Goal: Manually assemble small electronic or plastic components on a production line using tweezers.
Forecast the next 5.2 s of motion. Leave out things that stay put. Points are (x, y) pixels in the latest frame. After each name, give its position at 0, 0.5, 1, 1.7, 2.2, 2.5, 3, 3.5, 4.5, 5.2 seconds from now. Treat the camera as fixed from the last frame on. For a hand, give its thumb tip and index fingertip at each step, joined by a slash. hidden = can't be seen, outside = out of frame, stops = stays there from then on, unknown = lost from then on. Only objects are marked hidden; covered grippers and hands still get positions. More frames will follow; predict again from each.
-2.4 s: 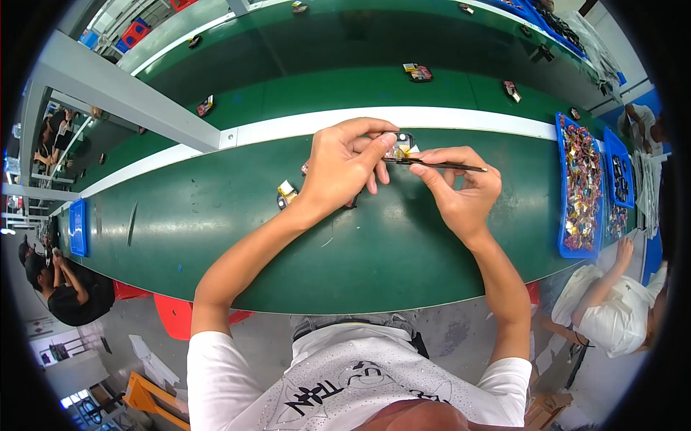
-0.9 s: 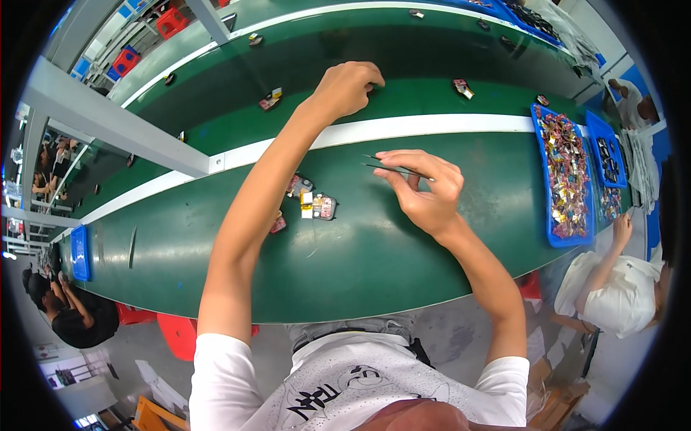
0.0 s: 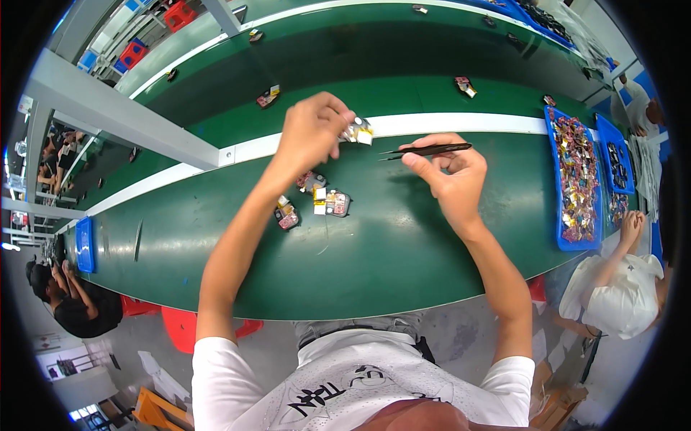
black tweezers: (429, 150) (425, 159) (422, 156) (428, 157) (425, 168) (426, 169) (423, 166) (418, 175) (409, 174) (415, 173)
small black module with circuit board and battery: (357, 131) (375, 154) (377, 156) (381, 159) (382, 158) (381, 156) (374, 158) (374, 161) (370, 149) (285, 83)
small black module with circuit board and battery: (465, 86) (465, 86) (465, 86) (465, 86) (465, 86) (465, 86) (465, 86) (465, 86) (465, 86) (374, 87)
left hand: (350, 117)/(344, 119) (372, 145)/(370, 142) (377, 152)/(377, 144) (378, 150)/(378, 149) (377, 149)/(378, 147) (376, 148)/(376, 141) (369, 146)/(372, 145) (371, 149)/(374, 149) (368, 145)/(365, 138) (368, 75)/(368, 67)
right hand: (408, 157)/(415, 149) (403, 165)/(413, 158) (400, 164)/(409, 157) (406, 166)/(414, 157) (403, 169)/(411, 166) (404, 170)/(412, 166) (401, 172)/(410, 162) (396, 176)/(403, 170) (392, 172)/(399, 167) (397, 171)/(405, 166)

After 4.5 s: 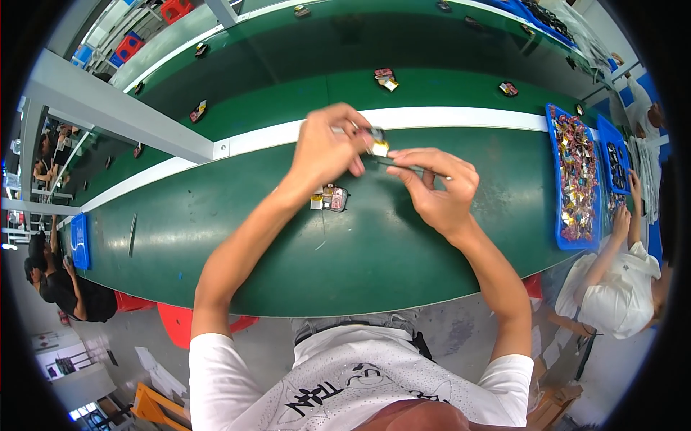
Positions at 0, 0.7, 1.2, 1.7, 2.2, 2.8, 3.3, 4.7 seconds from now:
black tweezers: (411, 168) (418, 167) (409, 165) (434, 143) (433, 147) (435, 149) (422, 168) (437, 146)
small black module with circuit board and battery: (374, 142) (285, 74) stops
small black module with circuit board and battery: (385, 79) (379, 79) (364, 83) (391, 138) (386, 137) (389, 133) (384, 136) (388, 146)
left hand: (370, 139)/(366, 131) (368, 68)/(368, 60) (349, 70)/(344, 65) (371, 132)/(372, 124) (376, 133)/(376, 126) (379, 134)/(377, 124) (375, 133)/(374, 127) (383, 140)/(387, 135)
right hand: (395, 166)/(402, 161) (400, 165)/(408, 160) (394, 167)/(402, 162) (411, 151)/(420, 144) (413, 152)/(421, 147) (416, 151)/(424, 147) (409, 168)/(414, 161) (415, 153)/(424, 145)

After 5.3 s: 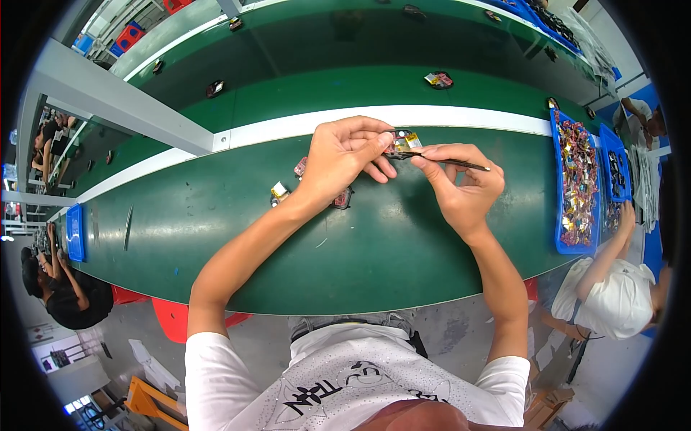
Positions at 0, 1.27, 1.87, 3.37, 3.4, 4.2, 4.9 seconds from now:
small black module with circuit board and battery: (403, 143) (401, 140) (395, 147) (395, 156) (394, 156) (400, 142) (393, 141)

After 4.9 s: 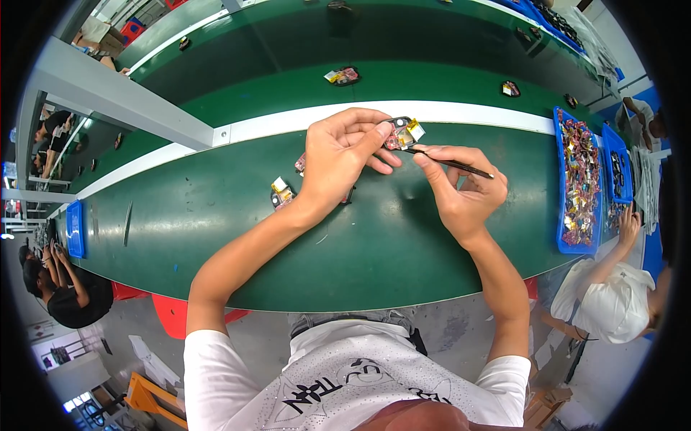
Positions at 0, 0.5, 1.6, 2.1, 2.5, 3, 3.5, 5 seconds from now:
black tweezers: (449, 163) (448, 152) (429, 175) (429, 170) (468, 127) (451, 135) (447, 135) (438, 146)
small black module with circuit board and battery: (402, 134) (395, 133) (399, 140) (401, 141) (372, 75) (354, 66) stops
small black module with circuit board and battery: (343, 77) (343, 77) (343, 77) (343, 77) (343, 77) (284, 83) (267, 77) (404, 146)
left hand: (391, 126)/(393, 120) (381, 123)/(388, 121) (395, 141)/(389, 130) (388, 137)/(386, 132) (380, 73)/(371, 69) (283, 92)/(274, 100) (271, 74)/(266, 80) (395, 148)/(393, 138)
right hand: (423, 153)/(433, 150) (423, 154)/(435, 143) (412, 166)/(414, 169) (409, 164)/(414, 163) (447, 128)/(456, 120) (432, 134)/(441, 126) (428, 138)/(436, 128) (416, 152)/(425, 143)

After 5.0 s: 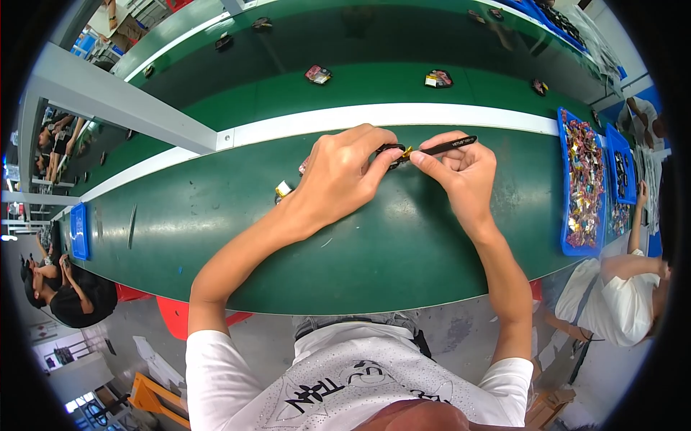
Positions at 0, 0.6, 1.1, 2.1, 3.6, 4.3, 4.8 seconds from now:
black tweezers: (438, 149) (446, 153) (444, 166) (442, 162) (429, 180) (435, 156) (431, 156)
small black module with circuit board and battery: (393, 155) (398, 149) (396, 150) (390, 148) (393, 152) (242, 87) (242, 87)
small black module with circuit board and battery: (437, 79) (437, 79) (437, 79) (437, 79) (437, 79) (437, 79) (341, 77)
left hand: (394, 152)/(393, 142) (388, 134)/(395, 137) (386, 133)/(395, 135) (385, 134)/(391, 135) (393, 150)/(390, 141) (292, 62)/(282, 56) (329, 78)/(320, 82)
right hand: (416, 156)/(425, 147) (421, 158)/(431, 149) (417, 162)/(427, 160) (418, 163)/(429, 155) (414, 173)/(414, 177) (416, 154)/(426, 149) (412, 157)/(422, 150)

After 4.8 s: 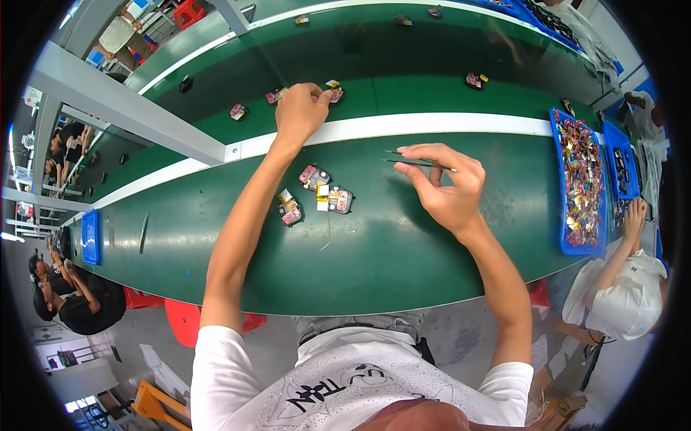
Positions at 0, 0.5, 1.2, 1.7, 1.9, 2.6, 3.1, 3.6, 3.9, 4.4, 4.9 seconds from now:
black tweezers: (420, 162) (428, 155) (434, 148) (433, 150) (433, 149) (436, 157) (434, 160) (432, 160) (428, 163) (427, 169) (421, 175)
small black module with circuit board and battery: (334, 93) (332, 105) (379, 144) (383, 144) (382, 145) (387, 150) stops
left hand: (328, 94)/(320, 98) (329, 97)/(324, 99) (384, 141)/(385, 135) (386, 143)/(387, 135) (385, 143)/(386, 135) (385, 137)/(393, 142) (387, 139)/(394, 140) (384, 142)/(391, 144) (382, 139)/(387, 141) (387, 143)/(391, 141) (387, 154)/(388, 145)
right hand: (403, 164)/(411, 156) (405, 160)/(412, 152) (412, 156)/(421, 149) (413, 156)/(420, 149) (413, 157)/(419, 148) (412, 161)/(420, 155) (410, 162)/(417, 157) (408, 164)/(416, 157) (406, 166)/(415, 158) (406, 170)/(413, 164) (401, 173)/(407, 169)

